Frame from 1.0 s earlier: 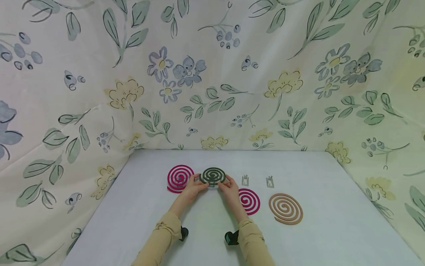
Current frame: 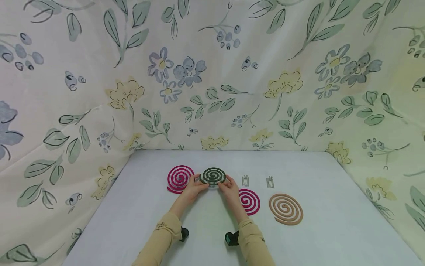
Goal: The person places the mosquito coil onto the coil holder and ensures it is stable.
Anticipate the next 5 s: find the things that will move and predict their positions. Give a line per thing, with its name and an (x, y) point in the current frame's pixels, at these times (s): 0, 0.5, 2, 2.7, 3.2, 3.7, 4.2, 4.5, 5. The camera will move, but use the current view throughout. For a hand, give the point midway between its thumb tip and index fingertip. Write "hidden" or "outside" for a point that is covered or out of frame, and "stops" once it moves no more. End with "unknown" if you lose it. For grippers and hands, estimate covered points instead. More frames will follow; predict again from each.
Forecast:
left hand: (203, 181) (203, 181) (203, 180) (204, 181) (204, 181) (204, 184) (207, 192) (212, 196) (225, 203)
right hand: (222, 180) (222, 181) (222, 181) (222, 181) (223, 183) (220, 185) (218, 192) (218, 199) (232, 203)

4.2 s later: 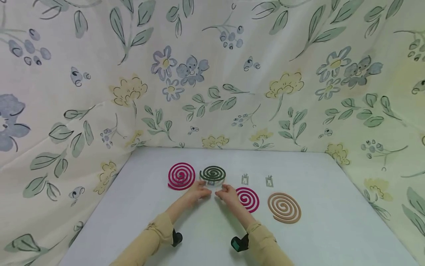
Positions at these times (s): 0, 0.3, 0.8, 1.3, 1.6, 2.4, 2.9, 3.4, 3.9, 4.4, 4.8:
magenta mosquito coil: (246, 199) (246, 199) (246, 199) (246, 199) (245, 200) (245, 200) (245, 200) (245, 199) (246, 190) (247, 176) (248, 168)
left hand: (207, 189) (212, 194) (225, 200) (232, 202) (235, 204) (235, 203) (235, 203) (234, 200) (235, 192) (237, 178) (234, 172)
right hand: (218, 190) (218, 196) (231, 200) (252, 200) (257, 203) (254, 205) (254, 205) (254, 203) (257, 193) (259, 179) (259, 174)

